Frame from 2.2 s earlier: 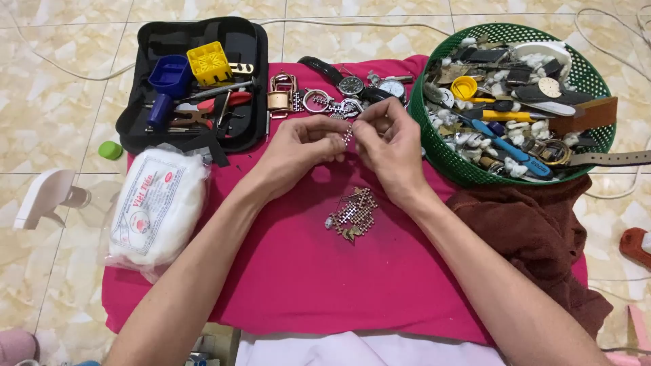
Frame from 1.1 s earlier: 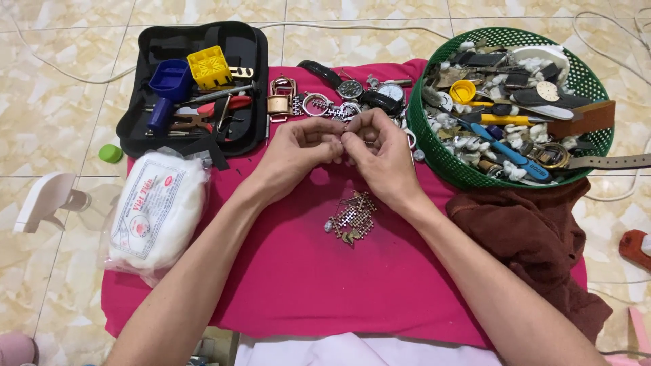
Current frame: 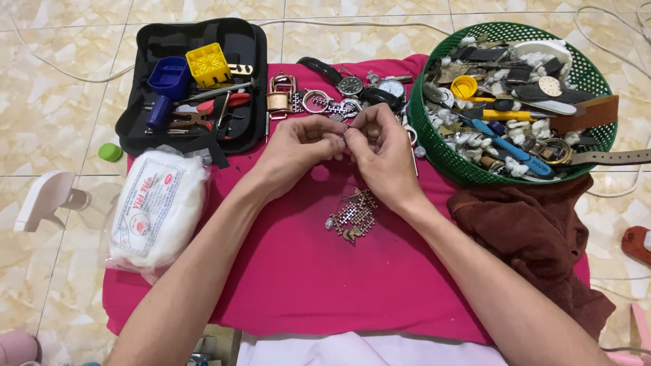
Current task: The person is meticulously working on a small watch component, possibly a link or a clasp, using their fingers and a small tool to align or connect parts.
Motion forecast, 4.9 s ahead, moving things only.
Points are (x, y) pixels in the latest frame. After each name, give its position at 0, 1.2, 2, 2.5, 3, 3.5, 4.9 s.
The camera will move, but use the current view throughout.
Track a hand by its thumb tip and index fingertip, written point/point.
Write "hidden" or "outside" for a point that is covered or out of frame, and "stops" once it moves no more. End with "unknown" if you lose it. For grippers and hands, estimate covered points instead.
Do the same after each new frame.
right hand: (352, 131)/(353, 125) (355, 136)/(355, 129) (358, 132)/(357, 125) (355, 136)/(355, 127) (368, 122)/(372, 116) (352, 135)/(356, 126) (351, 136)/(355, 127)

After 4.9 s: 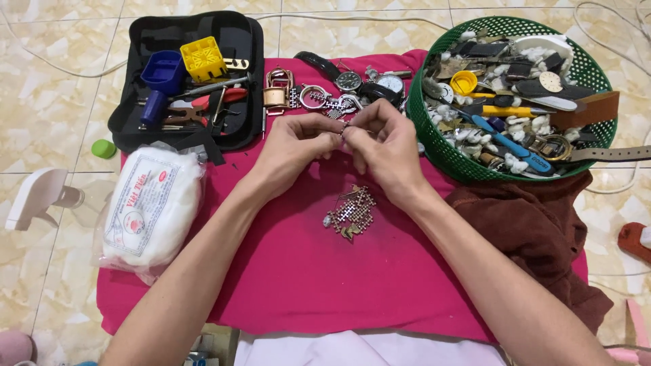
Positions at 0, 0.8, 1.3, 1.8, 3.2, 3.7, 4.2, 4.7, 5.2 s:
left hand: (339, 145)/(347, 130) (345, 143)/(351, 128) (340, 146)/(346, 133) (335, 148)/(347, 132) (335, 124)/(338, 105) (339, 127)/(342, 112) stops
right hand: (350, 134)/(354, 125) (360, 125)/(364, 116) (355, 127)/(357, 117) (348, 129)/(349, 121) (355, 124)/(358, 117) (352, 127)/(354, 120) (354, 125)/(356, 117) stops

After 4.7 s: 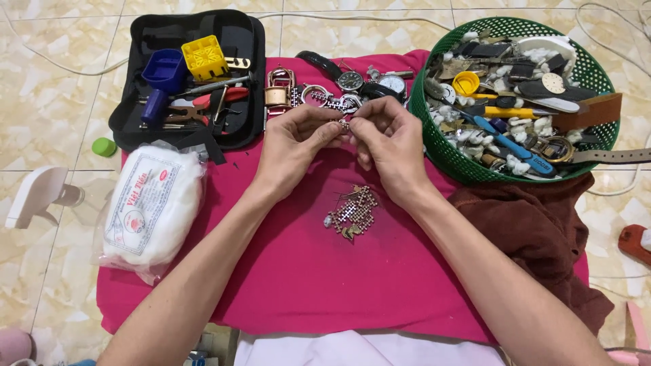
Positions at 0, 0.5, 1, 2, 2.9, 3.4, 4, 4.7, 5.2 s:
left hand: (337, 126)/(341, 112) (338, 126)/(340, 112) (337, 125)/(341, 113) (336, 126)/(342, 119) (350, 148)/(347, 111) (342, 138)/(334, 124) (345, 138)/(342, 121) stops

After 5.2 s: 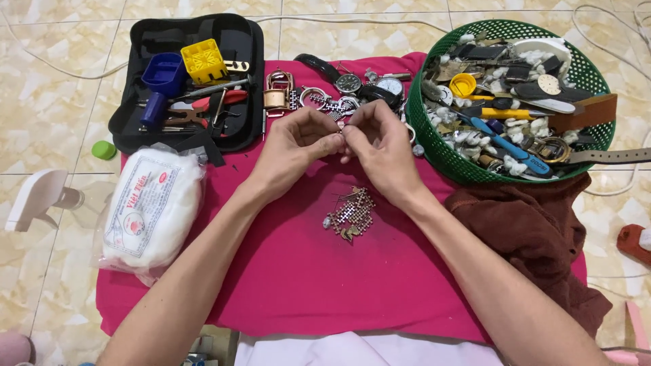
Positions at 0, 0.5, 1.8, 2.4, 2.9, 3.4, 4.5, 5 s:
short metal watch band link piece: (341, 129) (342, 130) (333, 118) (324, 118) (332, 118) stops
small steel scissor-like tool: (409, 132) (409, 132) (409, 132) (409, 132) (360, 121) (352, 115) (359, 131) (357, 132)
left hand: (344, 140)/(339, 127) (346, 140)/(341, 126) (333, 130)/(331, 110) (323, 130)/(333, 110) (322, 124)/(323, 102) (326, 124)/(324, 102) (331, 132)/(334, 105) (330, 130)/(332, 108)
right hand: (347, 127)/(351, 119) (350, 126)/(356, 119) (365, 129)/(365, 120) (376, 132)/(376, 122) (374, 128)/(362, 104) (368, 117)/(357, 111) (366, 136)/(356, 128) (362, 137)/(356, 132)

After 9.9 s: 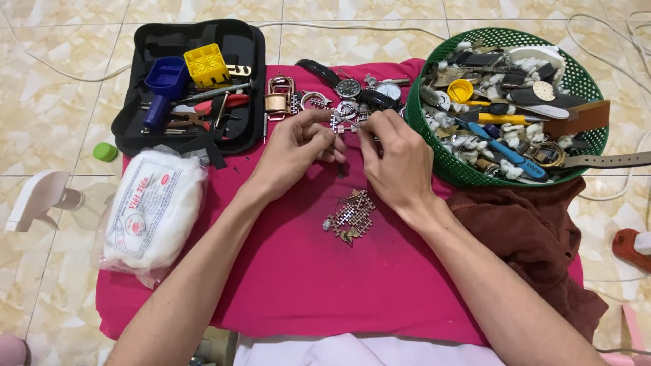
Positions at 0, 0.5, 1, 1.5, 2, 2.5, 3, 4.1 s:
short metal watch band link piece: (334, 121) (333, 121) (331, 122) (331, 122) (334, 120) (317, 105) (333, 115) (346, 127)
small steel scissor-like tool: (355, 125) (350, 127) (350, 131) (349, 131) (351, 126) (355, 124) (407, 135) (407, 135)
left hand: (328, 133)/(336, 115) (326, 132)/(335, 114) (322, 130)/(333, 114) (322, 132)/(333, 114) (323, 133)/(334, 118) (310, 112)/(322, 107) (327, 119)/(334, 113) (338, 132)/(341, 118)
right hand: (362, 131)/(363, 132) (358, 133)/(360, 135) (354, 136)/(357, 138) (353, 136)/(354, 136) (358, 132)/(358, 132) (363, 131)/(357, 127) (354, 169)/(335, 146) (359, 132)/(359, 126)

